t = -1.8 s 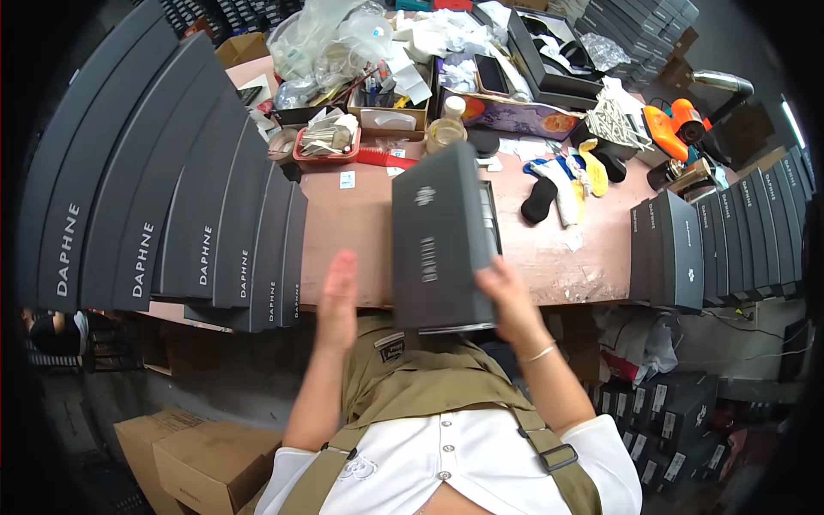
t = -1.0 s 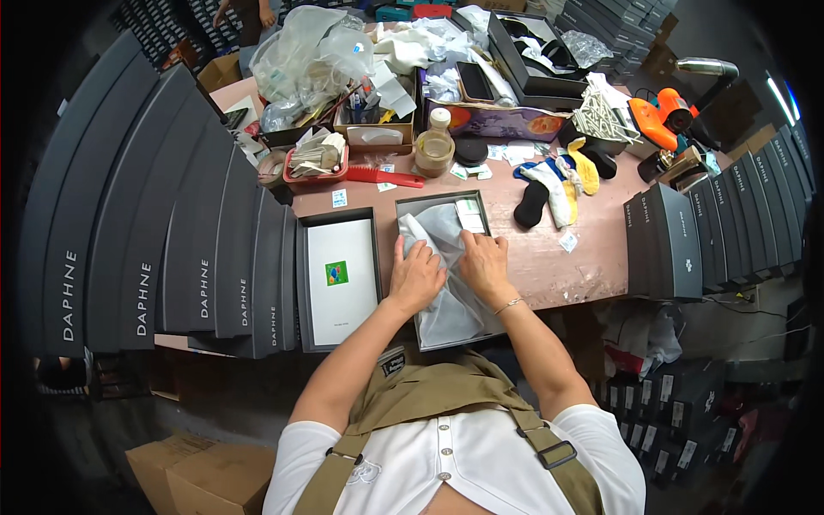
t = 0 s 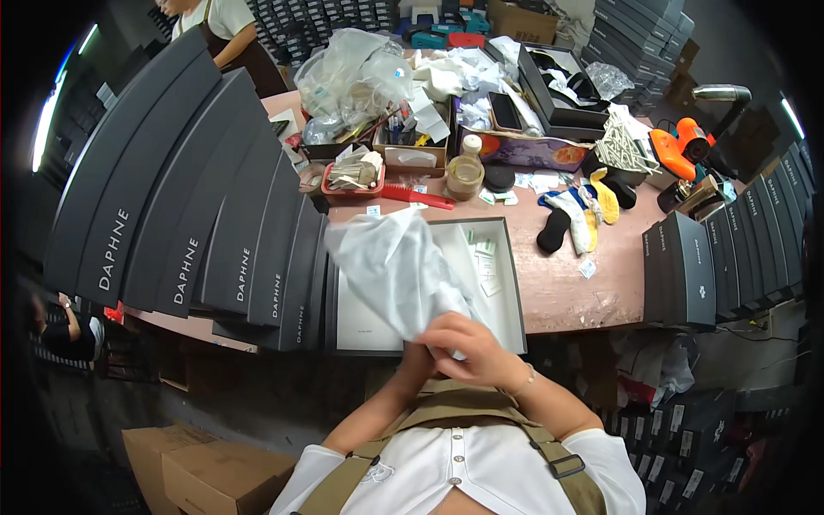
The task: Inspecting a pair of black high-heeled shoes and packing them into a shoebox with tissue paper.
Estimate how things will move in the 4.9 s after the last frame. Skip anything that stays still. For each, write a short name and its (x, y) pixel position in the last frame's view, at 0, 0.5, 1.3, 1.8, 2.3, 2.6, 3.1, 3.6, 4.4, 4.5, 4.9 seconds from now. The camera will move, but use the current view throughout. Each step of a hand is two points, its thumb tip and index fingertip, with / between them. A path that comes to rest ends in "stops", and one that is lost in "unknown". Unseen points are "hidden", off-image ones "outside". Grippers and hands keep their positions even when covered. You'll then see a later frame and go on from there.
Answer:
black high-heeled loafer: (406, 283) (389, 254) (498, 252) (418, 324) (399, 305) (415, 326) (393, 304) (433, 275) (399, 358) (422, 373) (440, 386)
white shoe dust bag: (399, 273) (396, 301) (364, 285) (372, 283) stops
crumpled paper stuffing ball: hidden hidden (499, 248) (434, 315) (466, 288) (503, 299) stops
left hand: (434, 325)/(438, 300) (387, 320)/(387, 297) (369, 316)/(359, 290) (377, 296)/(414, 295) (351, 273)/(398, 275) (378, 283)/(415, 282) (349, 276)/(382, 274) (409, 311)/(417, 244) (398, 391)/(406, 324) (428, 429)/(430, 370) (411, 448)/(415, 381)
right hand: (439, 350)/(425, 343) (469, 373)/(470, 368) (517, 291)/(533, 265) (434, 339)/(433, 318) (492, 296)/(496, 282) (420, 322)/(420, 319) (460, 318)/(454, 312) (501, 286)/(454, 266) (435, 366)/(401, 328) (449, 385)/(407, 356) (476, 420)/(409, 392)

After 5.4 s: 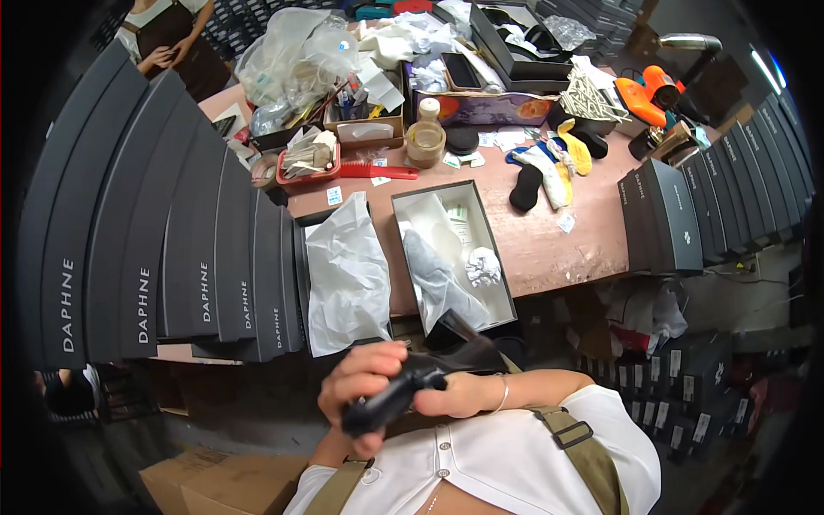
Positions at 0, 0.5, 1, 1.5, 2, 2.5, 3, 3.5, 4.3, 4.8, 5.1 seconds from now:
black high-heeled loafer: (418, 376) (372, 358) (348, 347) (374, 336) (387, 322) (373, 329) (376, 337) (392, 335) (361, 250) stops
black high-heeled loafer: hidden hidden hidden hidden hidden hidden hidden hidden (427, 270) (399, 261) (377, 306)
white shoe dust bag: (438, 281) (438, 281) (438, 281) (438, 281) (438, 281) (438, 281) (438, 281) (438, 281) (428, 269) (421, 250) (401, 305)
crumpled paper stuffing ball: (483, 267) (483, 267) (483, 267) (483, 267) (483, 267) (469, 298) (429, 359) (420, 342) hidden hidden hidden
white toe insert: hidden hidden (407, 377) (410, 358) hidden hidden hidden hidden hidden hidden hidden
left hand: (374, 453)/(379, 379) (325, 295)/(352, 293) (317, 330)/(370, 315) (362, 327)/(395, 317) (353, 323)/(393, 313) (390, 328)/(383, 310) (401, 340)/(379, 324) (409, 344)/(392, 325) (363, 287)/(340, 259) (339, 282)/(365, 264) (296, 291)/(320, 267)
right hand: (417, 407)/(384, 398) (462, 233)/(464, 206) (428, 373)/(419, 365) (426, 372)/(415, 347) (403, 352)/(405, 347) (464, 306)/(465, 281) (446, 381)/(418, 360) (436, 351)/(420, 318) (436, 302)/(445, 257) (388, 321)/(377, 302) (503, 272)/(490, 261)

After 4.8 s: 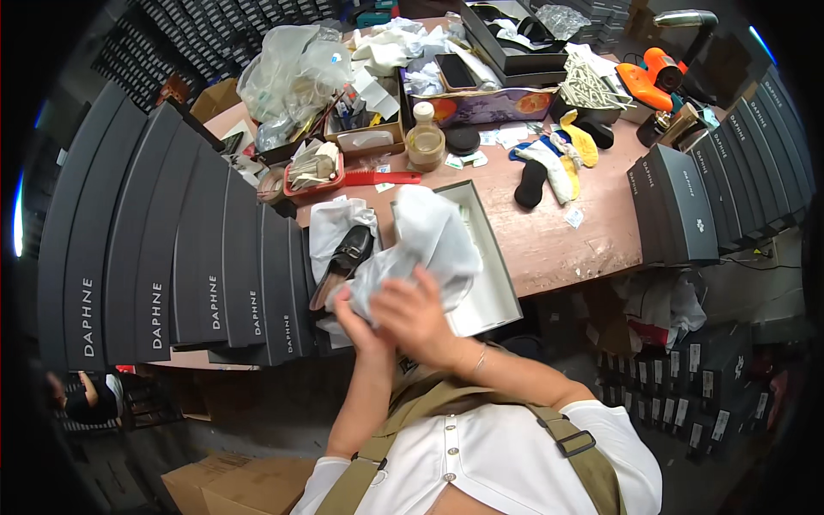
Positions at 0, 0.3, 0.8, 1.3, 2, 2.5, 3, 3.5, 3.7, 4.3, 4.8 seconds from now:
black high-heeled loafer: (399, 268) (381, 312) (397, 306) (458, 282) (520, 223) (426, 309) (378, 291) (399, 309) (367, 301) (360, 326) (389, 348)
white shoe dust bag: (412, 257) (390, 309) (393, 310) (425, 266) (453, 253) stops
crumpled paper stuffing ball: hidden hidden hidden hidden (522, 213) (473, 236) (439, 252) (425, 261) (418, 265) stops
white toe insert: hidden hidden hidden hidden hidden hidden hidden hidden (422, 280) (447, 263) (447, 263)
left hand: (343, 290)/(368, 271) (303, 300)/(325, 276) (336, 298)/(358, 277) (323, 210)/(340, 196) (465, 318)/(463, 291) (374, 266)/(414, 264) (322, 262)/(380, 258) (349, 280)/(375, 261) (314, 276)/(354, 263) (299, 365)/(336, 266) (373, 434)/(364, 368)
right hand: (390, 326)/(377, 309) (494, 276)/(480, 265) (447, 312)/(436, 285) (534, 302)/(516, 270) (536, 278)/(552, 273) (435, 307)/(427, 290) (459, 271)/(456, 261) (402, 304)/(401, 298) (453, 296)/(446, 284) (428, 295)/(349, 293) (405, 352)/(376, 343)

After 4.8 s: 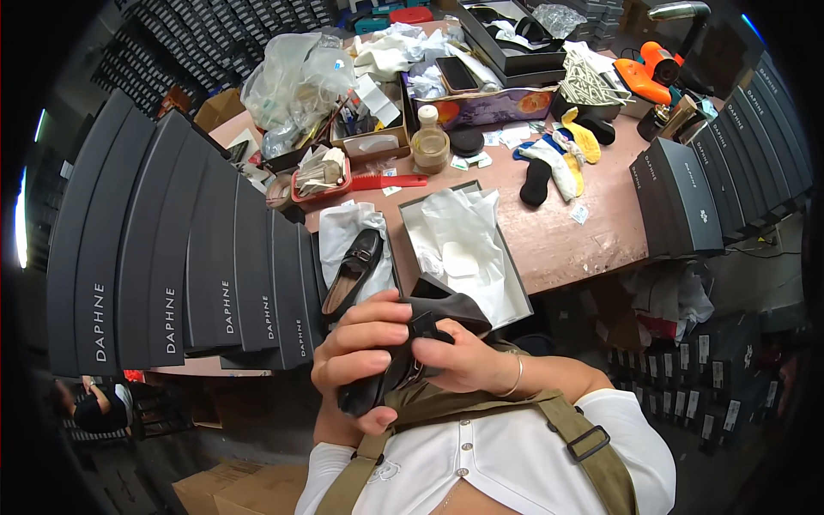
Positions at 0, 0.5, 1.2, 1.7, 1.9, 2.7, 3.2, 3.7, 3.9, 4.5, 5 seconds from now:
black high-heeled loafer: (406, 345) (445, 377) (436, 378) (445, 393) (442, 378) (417, 352) (422, 352) (422, 354) (414, 354) stops
crumpled paper stuffing ball: (430, 261) (430, 261) (430, 261) (430, 261) (430, 261) (430, 261) (430, 261) (438, 265) (443, 279) (411, 365) hidden
white toe insert: (460, 260) (460, 260) (460, 260) (460, 260) (460, 260) (455, 261) (419, 360) hidden hidden hidden hidden
left hand: (392, 430)/(383, 364) (439, 495)/(430, 465) (420, 508)/(398, 493) (414, 501)/(403, 479) (440, 503)/(424, 475) (365, 279)/(404, 287) (374, 302)/(408, 295) (368, 305)/(408, 302) (362, 310)/(402, 305) (370, 312)/(407, 309) (360, 314)/(393, 311)
right hand: (421, 350)/(391, 343) (506, 421)/(424, 427) (488, 452)/(408, 458) (491, 456)/(406, 466) (455, 451)/(418, 453) (467, 278)/(468, 270) (456, 378)/(449, 372) (441, 272)/(438, 235) (456, 284)/(448, 250) (422, 380)/(425, 358) (418, 346)/(393, 319)

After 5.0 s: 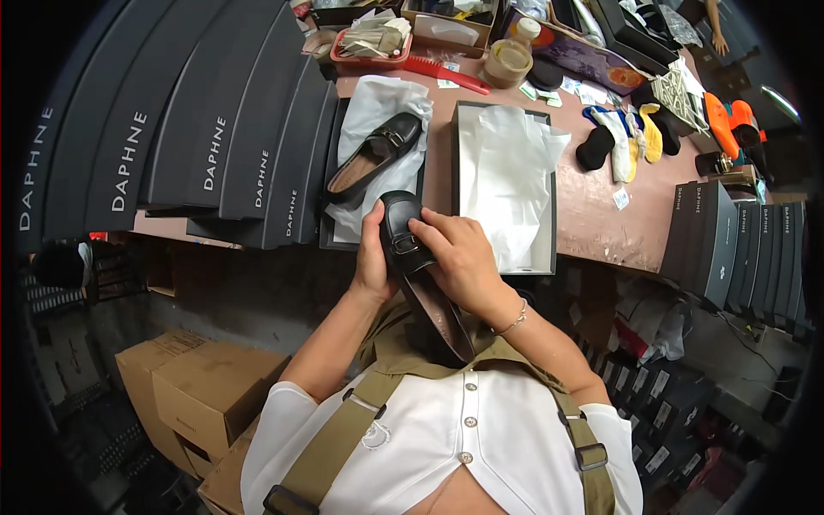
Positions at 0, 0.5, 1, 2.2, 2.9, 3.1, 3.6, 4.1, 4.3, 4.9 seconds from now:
black high-heeled loafer: (422, 277) (425, 284) (415, 203) (438, 283) (437, 239) (427, 256) (424, 269) (431, 267) (423, 255) (396, 279)
black polishing sponge: (595, 148) (595, 148) (595, 148) (595, 148) (536, 188) (476, 213) (469, 261) (489, 241) (540, 199) (458, 212)
left hand: (376, 203)/(415, 212) (382, 207)/(422, 215) (336, 143)/(384, 139) (469, 290)/(472, 198) (471, 223)/(406, 156) (459, 241)/(405, 176) (452, 269)/(406, 199) (464, 275)/(419, 192) (418, 232)/(445, 182) (422, 237)/(475, 246)
right hand: (430, 261)/(416, 221) (424, 270)/(415, 221) (463, 307)/(469, 213) (509, 202)/(513, 198) (541, 202)/(546, 167) (472, 238)/(474, 200) (466, 277)/(463, 250) (509, 256)/(499, 231) (546, 201)/(538, 177) (478, 262)/(470, 230)

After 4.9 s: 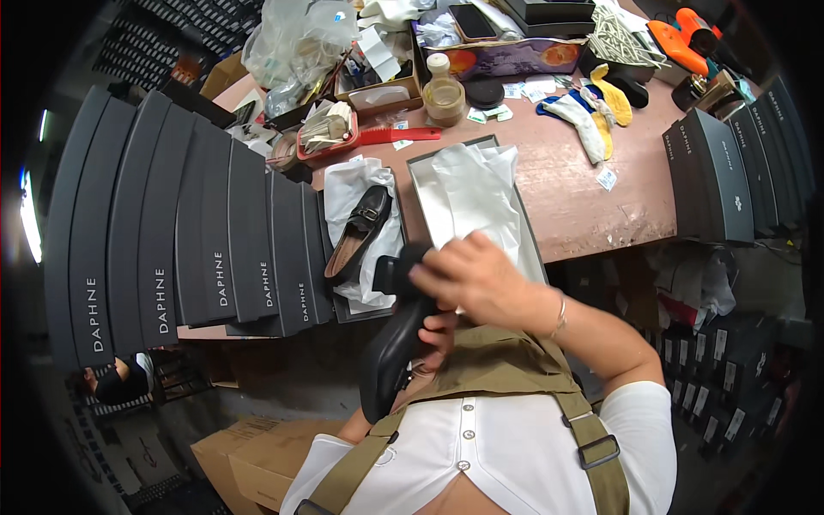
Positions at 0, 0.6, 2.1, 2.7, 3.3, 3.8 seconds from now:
black high-heeled loafer: (358, 233) (358, 233) (359, 245) (380, 245) (379, 243) (388, 234)
black high-heeled loafer: (399, 335) (444, 252) (497, 197) stops
black polishing sponge: (417, 268) (524, 213) (421, 284) (555, 182) (536, 192) (536, 192)
white and blue cloth: (581, 125) (581, 125) (581, 125) (581, 125) (574, 106) (567, 119)
left hand: (403, 296)/(447, 290) (394, 211)/(415, 200) (363, 270)/(377, 255) (383, 265)/(400, 247) (375, 244)/(391, 227) (380, 237)/(404, 224)
right hand: (451, 304)/(431, 280) (542, 229)/(520, 196) (448, 300)/(429, 276) (555, 177)/(558, 159) (568, 111)/(568, 104) (550, 99)/(552, 94)

